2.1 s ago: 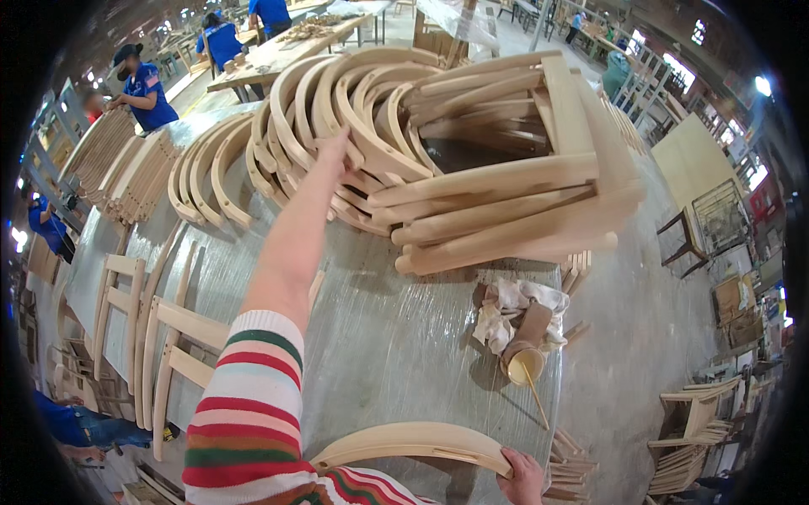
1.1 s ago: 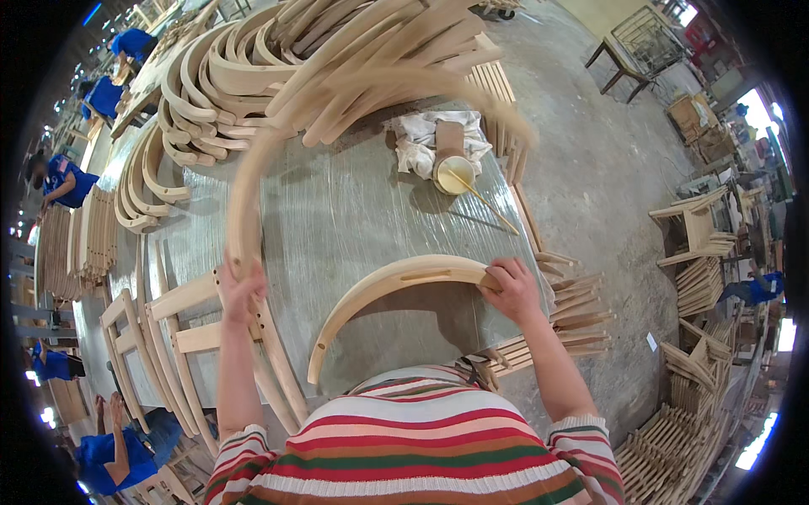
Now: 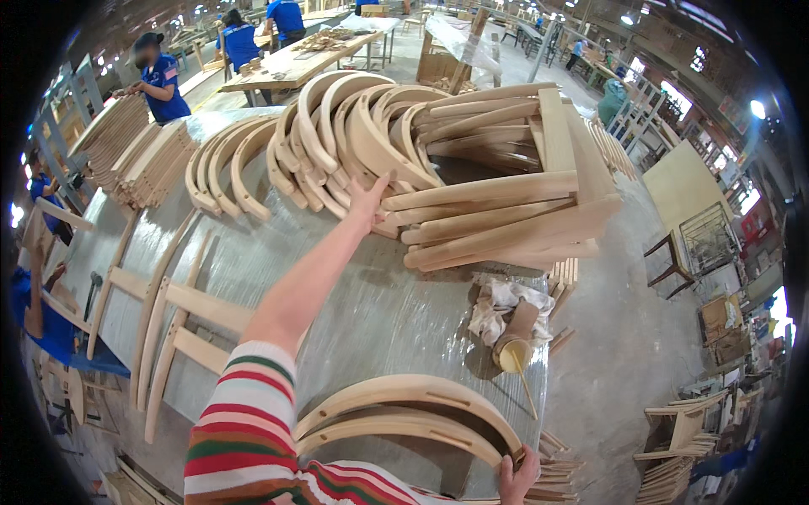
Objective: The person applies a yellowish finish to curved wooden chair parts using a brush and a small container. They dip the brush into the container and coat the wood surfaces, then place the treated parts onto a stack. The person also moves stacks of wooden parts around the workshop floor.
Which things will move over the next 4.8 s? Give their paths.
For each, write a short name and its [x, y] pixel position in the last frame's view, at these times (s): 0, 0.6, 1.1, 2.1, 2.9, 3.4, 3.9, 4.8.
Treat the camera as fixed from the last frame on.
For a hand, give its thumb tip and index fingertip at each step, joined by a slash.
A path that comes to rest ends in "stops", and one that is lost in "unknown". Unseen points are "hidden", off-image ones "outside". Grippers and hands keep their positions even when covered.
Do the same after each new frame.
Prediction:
curved wooden chair backrest: [411, 427] [416, 433] [422, 420] stops
curved wooden chair backrest: [423, 388] [427, 395] [430, 382] [415, 366] stops
curved wooden chair backrest: [362, 121] [354, 98] [406, 112] [475, 386] [457, 364] stops
small glue cup with brown flap: [513, 353] [513, 353] [513, 353] [513, 353] [505, 347] [508, 357] [456, 417] [339, 455]
thin wooden applicator stick: [525, 386] [525, 386] [525, 386] [525, 386] [518, 383] [604, 408] [600, 464] [406, 458]
left hand: [389, 175]/[362, 179] [355, 135]/[342, 133] [292, 277]/[288, 227] [348, 387]/[359, 367] [512, 310]/[506, 306] [519, 332]/[511, 326] [433, 383]/[455, 390] [304, 430]/[322, 422]
right hand: [506, 460]/[523, 450] [504, 456]/[519, 451] [509, 454]/[525, 443] [556, 439]/[555, 442] [516, 395]/[520, 389] [583, 420]/[591, 409] [606, 452]/[601, 445] [396, 443]/[397, 442]

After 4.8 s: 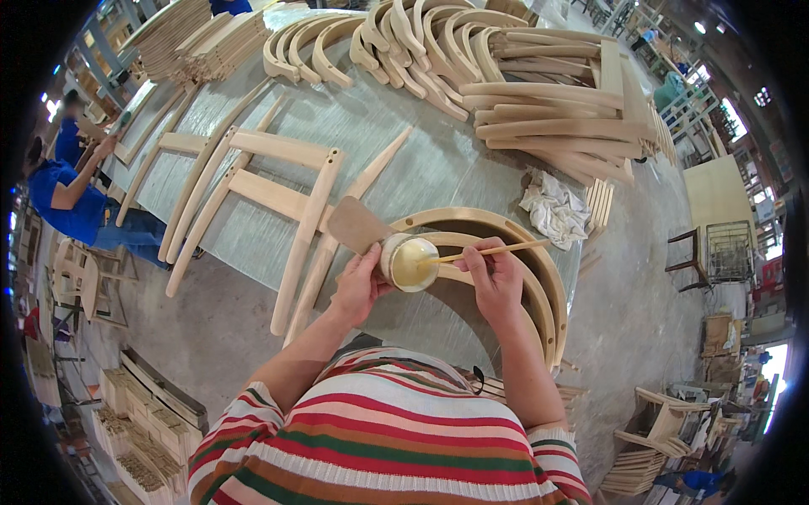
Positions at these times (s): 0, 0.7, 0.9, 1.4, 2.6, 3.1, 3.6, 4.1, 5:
small glue cup with brown flap: [410, 263] [418, 231] [406, 224] [325, 229] [352, 242] [355, 249] [356, 252] [299, 263] [304, 265]
thin wooden applicator stick: [487, 251] [473, 237] [476, 227] [450, 207] [451, 206] [419, 230] [434, 239] [413, 235] [391, 239]
left hand: [374, 245]/[390, 245] [383, 217]/[404, 218] [373, 217]/[394, 215] [295, 233]/[314, 225] [320, 237]/[338, 233] [322, 243]/[341, 236] [323, 248]/[344, 242] [270, 268]/[288, 259] [274, 268]/[291, 259]
right hand: [472, 250]/[470, 254] [482, 233]/[480, 246] [485, 222]/[483, 230] [440, 207]/[446, 208] [431, 203]/[435, 213] [434, 223]/[432, 224] [436, 229]/[436, 242] [402, 238]/[409, 239] [382, 243]/[392, 242]

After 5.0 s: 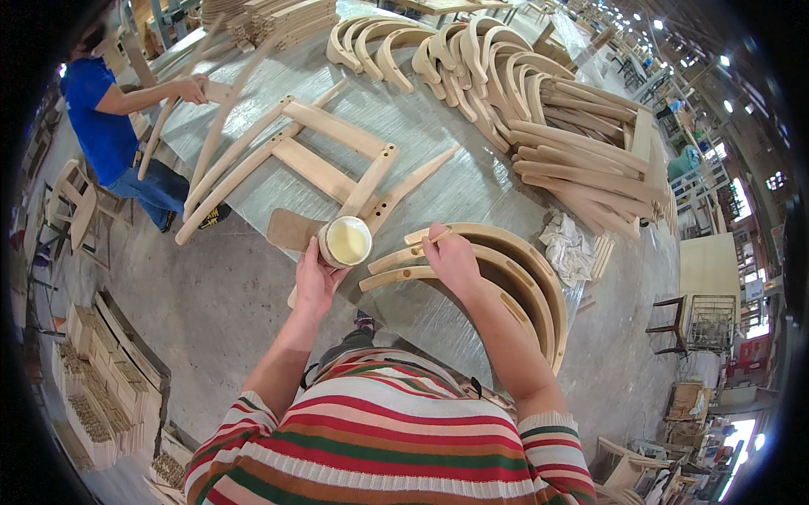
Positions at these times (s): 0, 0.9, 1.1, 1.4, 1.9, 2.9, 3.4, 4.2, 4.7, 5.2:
small glue cup with brown flap: [345, 242] [381, 256] [374, 252] [386, 255] [347, 257] [371, 258] [475, 288] [515, 296] [505, 290] [506, 291]
thin wooden applicator stick: [435, 239] [438, 242] [443, 251] [449, 256] [443, 263] [462, 263] [541, 308] [595, 379] [579, 360] [584, 358]
left hand: [313, 238]/[329, 235] [347, 246]/[365, 243] [341, 244]/[359, 241] [351, 245]/[368, 242] [314, 256]/[329, 250] [338, 251]/[352, 248] [454, 264]/[465, 266] [504, 273]/[509, 279] [491, 265]/[500, 274] [493, 266]/[500, 273]
right hand: [427, 240]/[435, 241] [449, 234]/[447, 239] [450, 245]/[447, 246] [455, 248]/[452, 256] [428, 264]/[437, 266] [447, 262]/[454, 266] [547, 300]/[540, 307] [595, 370]/[591, 377] [578, 354]/[581, 360] [580, 351]/[582, 356]

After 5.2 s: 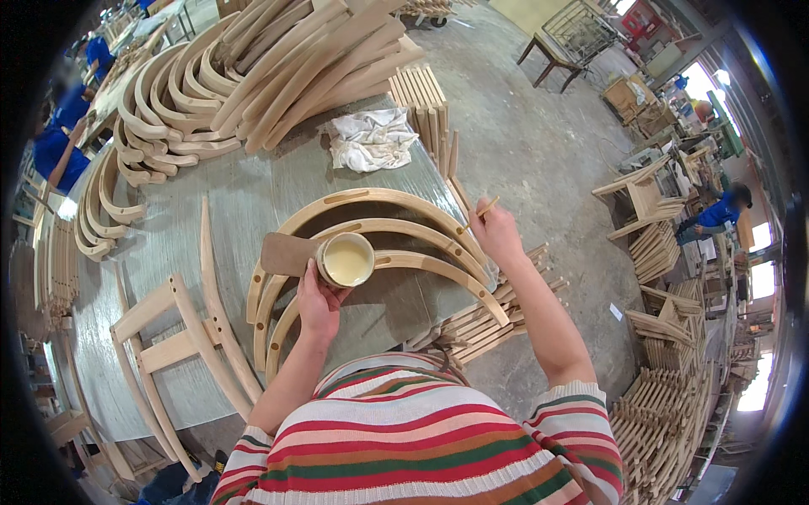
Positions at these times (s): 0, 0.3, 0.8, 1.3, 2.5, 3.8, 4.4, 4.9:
small glue cup with brown flap: [345, 260] [354, 259] [380, 260] [385, 247] [358, 250] [388, 261] [381, 260] [378, 268]
thin wooden applicator stick: [482, 212] [473, 223] [452, 232] [444, 247] [484, 244] [455, 252] [524, 270] [511, 291]
left hand: [310, 262]/[325, 254] [318, 259]/[332, 250] [342, 256]/[353, 248] [348, 246]/[360, 240] [322, 253]/[338, 244] [349, 257]/[363, 250] [344, 258]/[360, 250] [342, 268]/[359, 259]
right hand: [471, 213]/[479, 212] [473, 218]/[481, 218] [440, 230]/[442, 236] [454, 238]/[455, 241] [473, 242]/[481, 243] [467, 244]/[467, 248] [522, 261]/[522, 272] [500, 286]/[508, 290]

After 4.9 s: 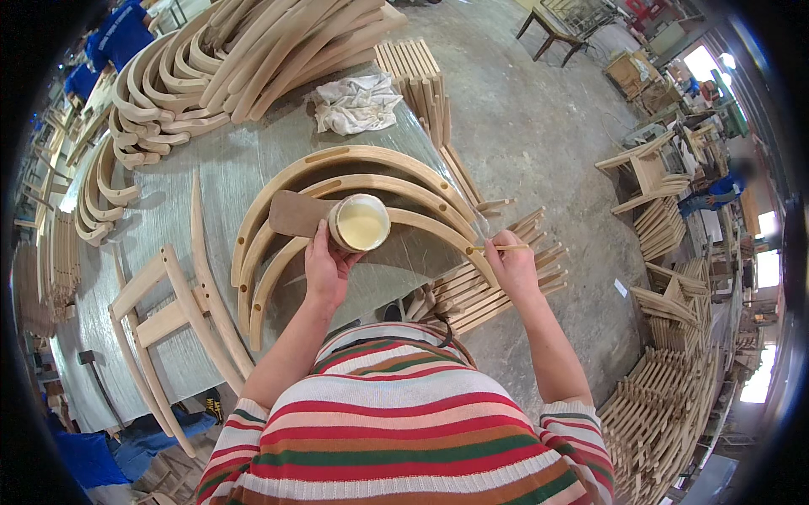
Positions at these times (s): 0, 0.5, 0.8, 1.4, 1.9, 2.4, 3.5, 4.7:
small glue cup with brown flap: [359, 223] [350, 228] [332, 241] [322, 217] [302, 184] [267, 180] [253, 192] [259, 190]
thin wooden applicator stick: [501, 247] [497, 245] [495, 241] [393, 194] [362, 170] [393, 143] [364, 142] [335, 155]
left hand: [321, 223]/[340, 215] [314, 230]/[330, 222] [296, 246]/[313, 235] [281, 218]/[296, 209] [266, 194]/[284, 183] [238, 192]/[254, 182] [226, 207]/[242, 194] [228, 202]/[244, 190]
right hand: [489, 243]/[497, 247] [485, 244]/[495, 246] [484, 241]/[494, 243] [375, 191]/[383, 194] [377, 159]/[377, 163] [386, 134]/[390, 142] [353, 147]/[360, 149] [325, 157]/[329, 156]

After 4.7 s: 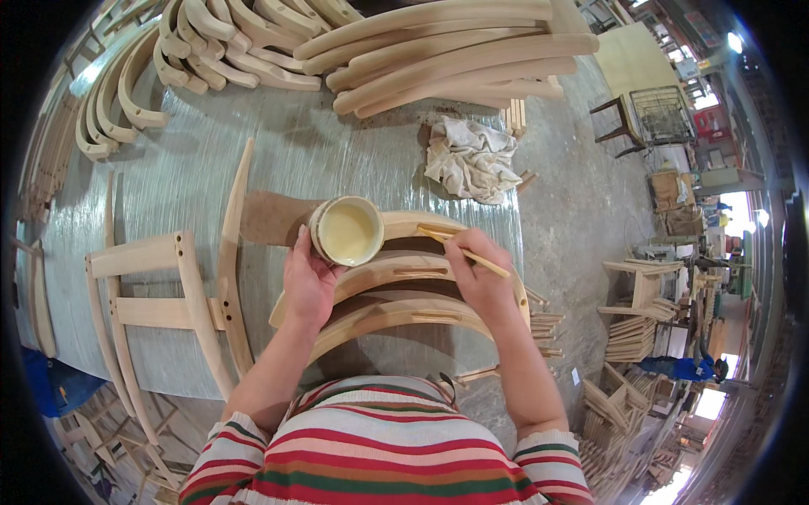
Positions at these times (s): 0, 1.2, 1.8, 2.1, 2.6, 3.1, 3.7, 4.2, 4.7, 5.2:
small glue cup with brown flap: [346, 231] [385, 270] [398, 262] [334, 250] [314, 247] [318, 235] [322, 231] [326, 241] [320, 245] [367, 278]
thin wooden applicator stick: [465, 251] [487, 278] [470, 277] [486, 283] [497, 297] [485, 300] [449, 313] [473, 310] [482, 296] [499, 334]
left hand: [301, 229]/[323, 219] [332, 261]/[352, 249] [350, 255]/[371, 245] [290, 250]/[310, 239] [272, 253]/[291, 240] [276, 240]/[294, 226] [278, 235]/[298, 221] [279, 242]/[299, 226] [273, 250]/[293, 233] [322, 271]/[335, 258]
right hand: [453, 247]/[458, 249] [485, 270]/[482, 275] [486, 273]/[485, 284] [494, 279]/[494, 283] [491, 291]/[491, 290] [473, 297]/[477, 299] [440, 309]/[448, 311] [464, 302]/[470, 309] [470, 291]/[484, 300] [499, 333]/[500, 333]

